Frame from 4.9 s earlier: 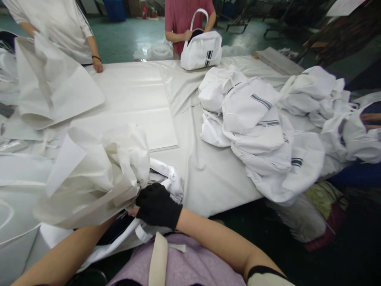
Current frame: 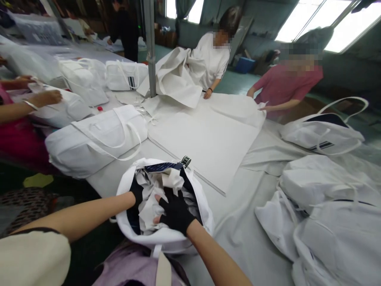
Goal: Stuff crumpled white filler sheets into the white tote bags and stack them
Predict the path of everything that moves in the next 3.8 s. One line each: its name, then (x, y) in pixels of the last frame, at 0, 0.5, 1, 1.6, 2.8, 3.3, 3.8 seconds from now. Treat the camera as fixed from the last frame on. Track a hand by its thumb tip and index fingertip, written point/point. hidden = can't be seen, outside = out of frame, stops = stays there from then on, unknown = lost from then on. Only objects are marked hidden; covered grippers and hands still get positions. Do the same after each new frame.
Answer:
white tote bag with dark lining: (164, 208) (164, 208) (165, 202) (156, 195) (159, 187) (156, 184) (158, 186)
crumpled white filler paper wad: (162, 199) (162, 203) (159, 197) (154, 203) (164, 191) stops
black and white lettered strap: (186, 162) (186, 162) (181, 162) (191, 169) hidden (181, 182) (198, 148)
right hand: (155, 221)/(156, 196) (167, 213)/(162, 204) (171, 194)/(174, 194) (153, 208)/(157, 186) unknown

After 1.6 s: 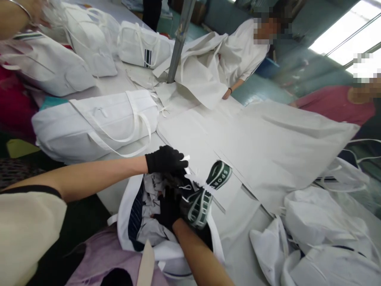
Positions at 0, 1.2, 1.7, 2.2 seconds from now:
white tote bag with dark lining: (167, 226) (170, 212) (166, 207) (167, 209)
crumpled white filler paper wad: (154, 213) (171, 210) stops
black and white lettered strap: (205, 191) hidden (200, 218) (220, 169)
left hand: (181, 169)/(183, 167) (159, 162)/(164, 157) (157, 162)/(163, 160) (161, 166)/(165, 160)

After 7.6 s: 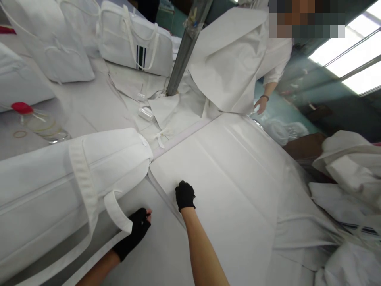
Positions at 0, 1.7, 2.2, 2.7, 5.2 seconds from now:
large white filler sheets: (223, 195) (231, 198) (237, 201) (231, 199) (233, 208)
left hand: (150, 215)/(150, 211) (178, 205)/(179, 193) (181, 252)/(187, 231) (160, 223)/(163, 218) (177, 246)/(179, 239)
right hand: (180, 188)/(182, 184) (188, 217)/(186, 218) (198, 212)/(197, 207) (171, 191)/(176, 188) (191, 210)/(189, 202)

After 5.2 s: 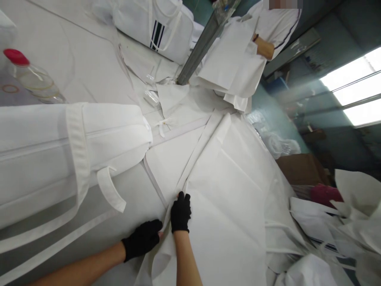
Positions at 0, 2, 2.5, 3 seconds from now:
large white filler sheets: (220, 207) (231, 214) (209, 244) (203, 252)
left hand: (161, 233)/(163, 227) (159, 217)/(159, 223) (146, 204)/(144, 185) unknown
right hand: (180, 202)/(179, 194) (186, 214)/(183, 219) unknown

